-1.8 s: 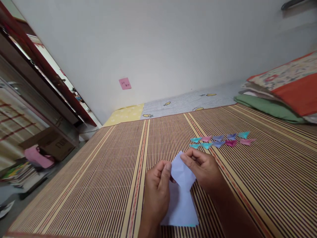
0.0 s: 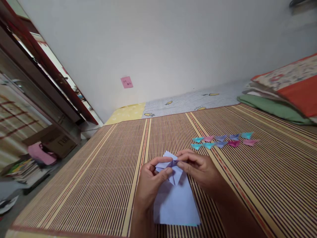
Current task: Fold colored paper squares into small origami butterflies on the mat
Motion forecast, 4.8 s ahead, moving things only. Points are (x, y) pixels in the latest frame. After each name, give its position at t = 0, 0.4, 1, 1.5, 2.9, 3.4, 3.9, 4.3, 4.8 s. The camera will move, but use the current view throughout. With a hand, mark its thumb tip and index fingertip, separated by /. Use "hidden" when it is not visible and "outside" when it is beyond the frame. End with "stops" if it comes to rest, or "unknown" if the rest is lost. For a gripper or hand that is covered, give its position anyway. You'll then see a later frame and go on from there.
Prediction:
lavender folded origami paper: (171, 168) (172, 163) (173, 161) (174, 159) (174, 174) (174, 177) (176, 179) stops
left hand: (172, 168)/(171, 161) (171, 163)/(167, 158) (166, 162)/(166, 161) (167, 160)/(166, 158) (174, 166)/(173, 172) (173, 165)/(171, 173) (175, 170)/(174, 178) (179, 172)/(179, 182) (178, 169)/(171, 174)
right hand: (178, 163)/(177, 167) (178, 158)/(181, 163) (181, 158)/(179, 161) (183, 156)/(183, 160) (175, 166)/(179, 171) (177, 171)/(179, 171) (176, 168)/(176, 167) (177, 170)/(178, 172) (176, 166)/(181, 171)

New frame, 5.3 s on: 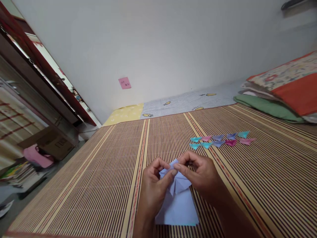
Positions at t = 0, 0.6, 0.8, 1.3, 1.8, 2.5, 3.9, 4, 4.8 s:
lavender folded origami paper: (177, 178) (178, 177) (179, 177) (179, 177) (179, 178) (181, 171) (172, 171) (172, 171) (180, 181)
left hand: (176, 168)/(170, 173) (177, 166)/(172, 172) (177, 166)/(172, 173) (179, 166)/(177, 166) (179, 168)/(178, 173) (173, 167)/(175, 169) (169, 165)/(167, 170) (170, 166)/(168, 170) (182, 175)/(176, 180)
right hand: (175, 164)/(179, 169) (176, 162)/(180, 169) (176, 161)/(180, 169) (177, 161)/(180, 168) (174, 162)/(176, 168) (181, 156)/(184, 164) (186, 158)/(190, 169) (184, 160)/(186, 167) (176, 165)/(179, 172)

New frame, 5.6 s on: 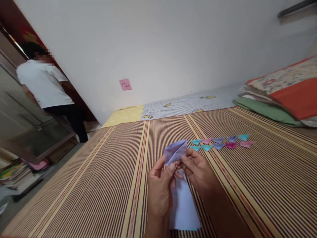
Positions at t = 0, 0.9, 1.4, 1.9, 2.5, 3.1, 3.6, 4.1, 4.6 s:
lavender folded origami paper: (175, 153) (171, 176) (169, 169) (172, 167) (174, 166) (169, 166) (169, 169) stops
left hand: (177, 163)/(174, 156) (174, 175)/(175, 164) (170, 167)/(168, 153) (168, 165)/(169, 157) (173, 165)/(169, 162) (164, 164)/(165, 165) (167, 166)/(166, 166) (168, 167)/(163, 169) (170, 167)/(166, 167)
right hand: (181, 156)/(182, 157) (182, 172)/(172, 178) (173, 174)/(171, 181) (175, 167)/(176, 173) (176, 163)/(179, 171) (173, 167)/(176, 174) (173, 169)/(176, 176) stops

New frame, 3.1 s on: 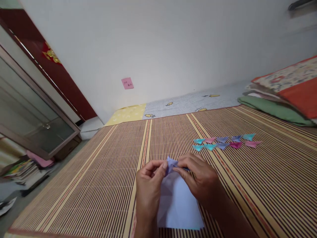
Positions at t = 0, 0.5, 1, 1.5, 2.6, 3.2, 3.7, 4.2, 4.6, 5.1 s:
lavender folded origami paper: (171, 165) (172, 167) (173, 168) (174, 168) (175, 169) stops
left hand: (167, 162)/(167, 164) (170, 165)/(169, 165) (170, 166)/(165, 168) (173, 166)/(168, 166) (175, 167)/(172, 168) (174, 168)/(173, 168) (176, 169)/(174, 169) (173, 166)/(170, 167) (171, 167)/(169, 167) (175, 169)/(172, 170)

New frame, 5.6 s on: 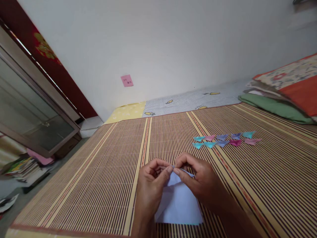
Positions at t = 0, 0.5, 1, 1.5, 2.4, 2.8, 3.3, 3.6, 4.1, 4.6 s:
lavender folded origami paper: (174, 173) (171, 168) (172, 167) (176, 164) (181, 162) (180, 162) (178, 163) (175, 165) (172, 161) (170, 161)
left hand: (174, 166)/(172, 169) (166, 161)/(164, 165) (164, 160)/(164, 165) (174, 162)/(173, 163) (176, 163)/(175, 164) (176, 160)/(175, 167) (182, 165)/(181, 173) (183, 168)/(181, 176) (173, 162)/(173, 170) (171, 162)/(170, 171)
right hand: (176, 168)/(178, 173) (174, 167)/(180, 173) (179, 164)/(178, 170) (176, 164)/(178, 171) (183, 155)/(184, 161) (182, 155)/(183, 162) (180, 159)/(181, 166) (178, 161)/(180, 168) (174, 167)/(178, 171) (193, 152)/(194, 159)

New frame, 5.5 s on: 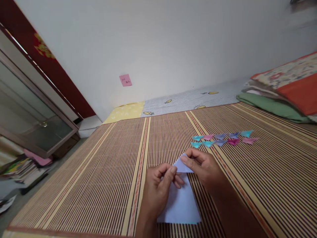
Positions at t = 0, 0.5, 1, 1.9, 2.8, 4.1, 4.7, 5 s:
lavender folded origami paper: (181, 165) (174, 165) (166, 161) (181, 162) (170, 158) (170, 159) (171, 162) (167, 162)
left hand: (176, 165)/(182, 181) (186, 169)/(184, 173) (172, 162)/(171, 173) (181, 166)/(179, 167) (169, 161)/(172, 166) (164, 166)/(166, 154) (166, 163)/(166, 159) (166, 160)/(158, 157)
right hand: (180, 157)/(183, 165) (177, 158)/(178, 166) (185, 155)/(186, 163) (181, 153)/(181, 163) (174, 153)/(173, 152) (178, 162)/(174, 158) (181, 162)/(173, 162) (178, 164)/(173, 164)

